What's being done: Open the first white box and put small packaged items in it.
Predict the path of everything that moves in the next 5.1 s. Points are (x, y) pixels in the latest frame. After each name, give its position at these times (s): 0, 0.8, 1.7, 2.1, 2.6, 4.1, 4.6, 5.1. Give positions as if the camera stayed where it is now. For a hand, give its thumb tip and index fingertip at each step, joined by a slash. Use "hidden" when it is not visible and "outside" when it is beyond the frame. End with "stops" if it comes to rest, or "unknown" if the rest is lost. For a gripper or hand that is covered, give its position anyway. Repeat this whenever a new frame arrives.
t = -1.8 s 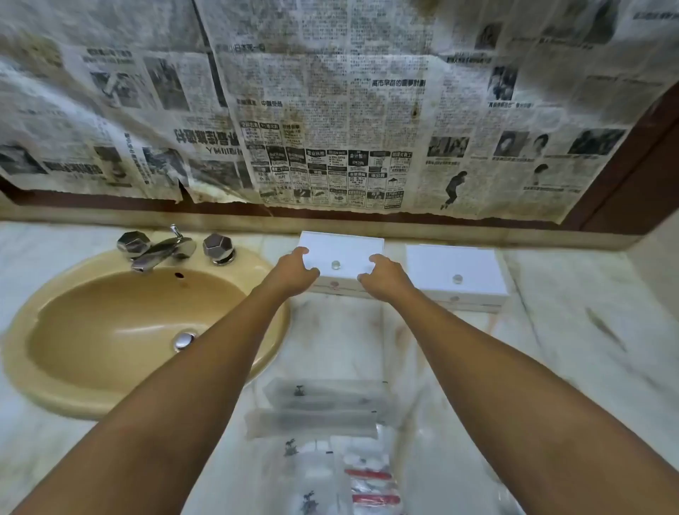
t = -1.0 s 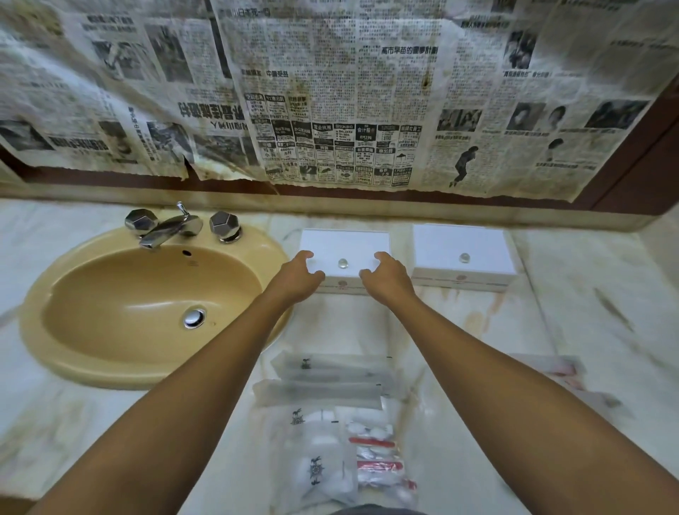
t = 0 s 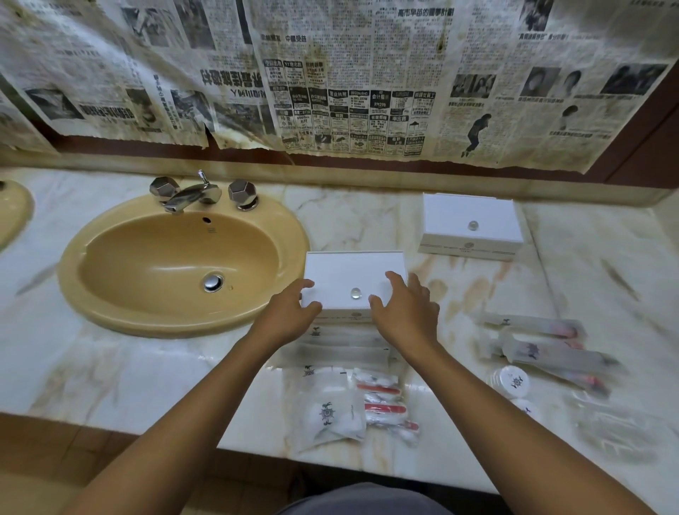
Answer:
long frosted toothbrush packet: (345, 334) (345, 334) (345, 334) (341, 346) (327, 349) (342, 264) (338, 275) (338, 275)
left hand: (318, 300)/(313, 280) (305, 268)/(316, 258) (305, 258)/(297, 246) (311, 299)/(311, 276) (310, 300)/(314, 276) (309, 298)/(305, 269) stops
right hand: (375, 293)/(390, 271) (357, 244)/(363, 257) (341, 340)/(330, 337) (347, 357)/(335, 361) (353, 335)/(341, 343) (344, 273)/(357, 290) (333, 279)/(335, 277) (345, 360)/(330, 349)

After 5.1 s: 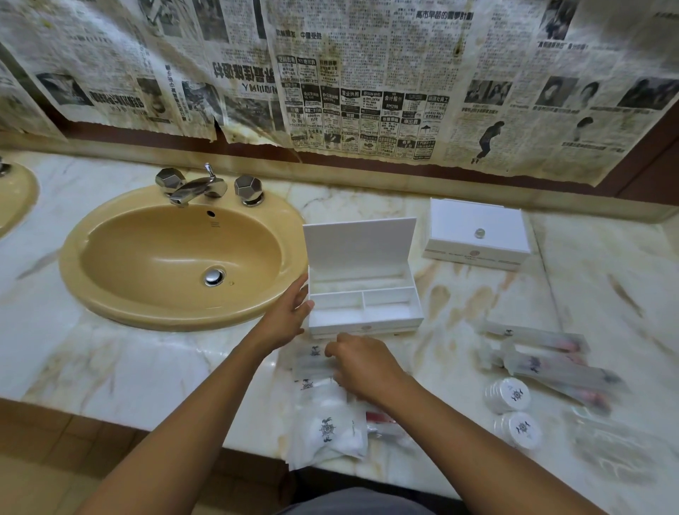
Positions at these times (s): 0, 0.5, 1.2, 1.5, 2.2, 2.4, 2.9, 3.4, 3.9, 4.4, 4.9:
long frosted toothbrush packet: (334, 353) (352, 350) (343, 287) (350, 263) (346, 274) (344, 272) (347, 280) stops
long frosted comb packet: (321, 368) (321, 368) (321, 368) (321, 368) (321, 368) (321, 368) (321, 368) (321, 368) (338, 356) (339, 359) (350, 308)
left hand: (309, 299)/(307, 270) (310, 299)/(307, 269) (310, 300)/(309, 273) (311, 299)/(308, 273) (310, 299)/(307, 271) (311, 298)/(308, 271) (311, 297)/(308, 270) (312, 297)/(309, 270) (312, 298)/(308, 269) (312, 298)/(308, 271) (299, 309)/(310, 277)
right hand: (344, 363)/(329, 351) (360, 361)/(351, 359) (358, 294)/(358, 296) (360, 279)/(358, 283) (365, 285)/(359, 293) (349, 280)/(356, 292) (323, 289)/(343, 294) (330, 291)/(330, 279) (357, 355)/(344, 346) (368, 351)/(351, 349) (378, 299)/(363, 298)

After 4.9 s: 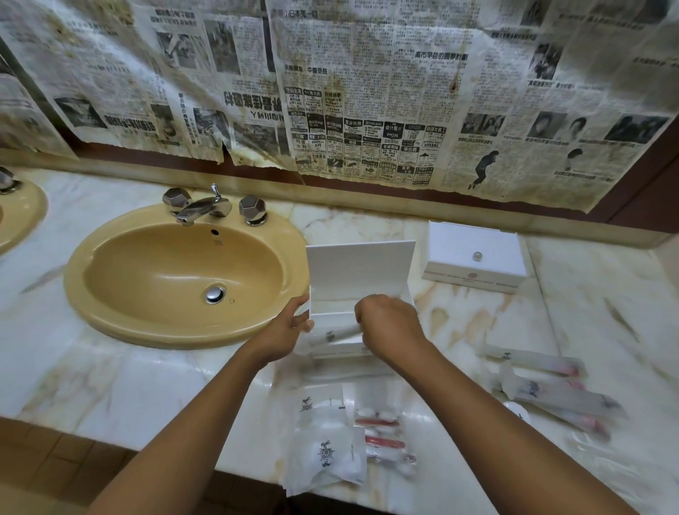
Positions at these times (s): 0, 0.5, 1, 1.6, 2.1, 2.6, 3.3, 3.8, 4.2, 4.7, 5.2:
long frosted comb packet: (353, 331) (355, 292) (353, 298) (352, 299) (357, 300) (357, 300) (357, 300) (357, 300) hidden hidden hidden
long frosted comb packet: (348, 371) (348, 371) (348, 371) (348, 371) (348, 371) (342, 373) (346, 349) (359, 303) (356, 302) (353, 303) (362, 303)
left hand: (300, 329)/(311, 297) (312, 317)/(308, 296) stops
right hand: (379, 321)/(363, 319) (381, 288)/(368, 291) (363, 300)/(356, 306) (340, 304)/(361, 323) (343, 337)/(339, 338) (367, 379)/(353, 376) (363, 333)/(362, 341) (384, 291)/(377, 300) (377, 297)/(366, 300) (355, 297)/(360, 309) (324, 323)/(325, 322)

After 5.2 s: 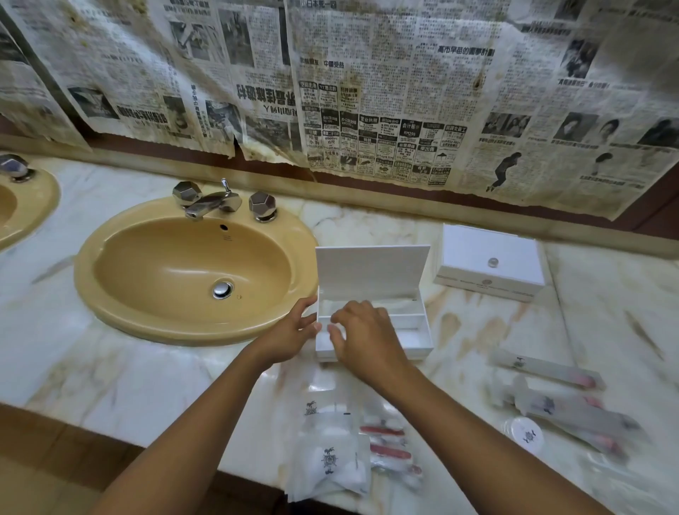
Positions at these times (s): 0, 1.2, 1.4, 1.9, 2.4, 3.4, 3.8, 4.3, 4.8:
small frosted cotton sachet: (332, 463) (321, 419) (320, 419) (318, 377) (334, 326) (333, 335) (344, 339) stops
small frosted cotton sachet: hidden hidden hidden (323, 423) (323, 423) (323, 423) (323, 423) (320, 426) (319, 405)
right hand: (332, 327)/(333, 326) (331, 426)/(315, 390) (343, 434)/(330, 419) (349, 377)/(336, 381) (360, 325)/(347, 327) (323, 339)/(326, 333) (318, 403)/(311, 385) (353, 452)/(334, 438) (332, 388)/(324, 390)

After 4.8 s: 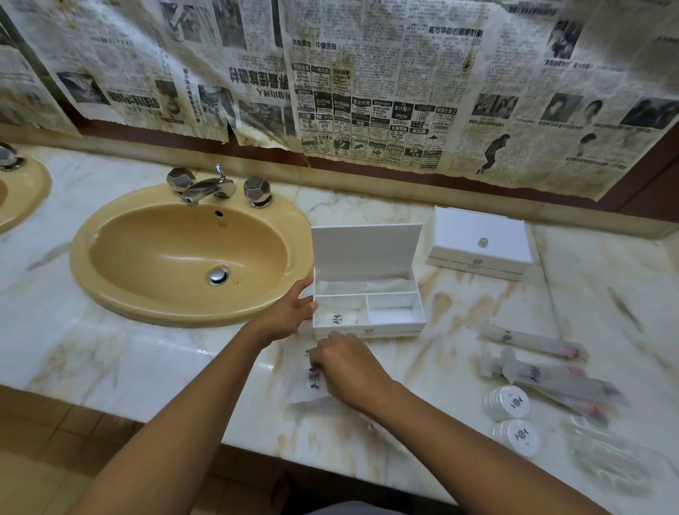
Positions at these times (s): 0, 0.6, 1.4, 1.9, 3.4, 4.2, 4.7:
small frosted cotton sachet: (317, 377) (336, 312) (331, 311) (340, 317) hidden hidden hidden
small frosted white sachet: hidden (324, 396) (324, 396) (324, 396) (335, 313) (329, 308) (335, 308)
right hand: (329, 362)/(321, 364) (351, 300)/(338, 303) (320, 311)/(331, 326) (315, 359)/(310, 348) (354, 291)/(337, 293) (321, 310)/(340, 319) (313, 326)/(330, 320)

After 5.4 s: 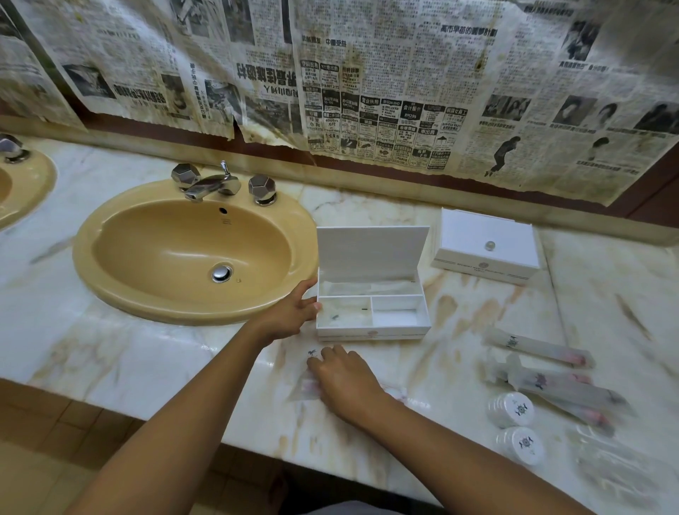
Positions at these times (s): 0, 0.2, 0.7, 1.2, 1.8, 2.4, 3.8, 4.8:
small sachet with pink strip: (313, 385) (313, 382) (327, 319) (331, 309) (327, 312) (330, 312) (342, 311) hidden
small frosted sachet with logo: (316, 356) (316, 356) (316, 356) (316, 356) (316, 356) (316, 356) (317, 345) (338, 296)
left hand: (320, 302)/(318, 278) (321, 301)/(318, 278) (307, 308)/(317, 281) (320, 300)/(319, 277) (320, 302)/(319, 278) (320, 304)/(319, 280) (315, 303)/(324, 280) (307, 296)/(321, 276)
right hand: (335, 403)/(326, 386) (337, 401)/(326, 389) (342, 306)/(324, 299) (358, 309)/(352, 314) (318, 308)/(340, 323) (306, 320)/(331, 332) (324, 371)/(328, 368) (353, 303)/(355, 309)

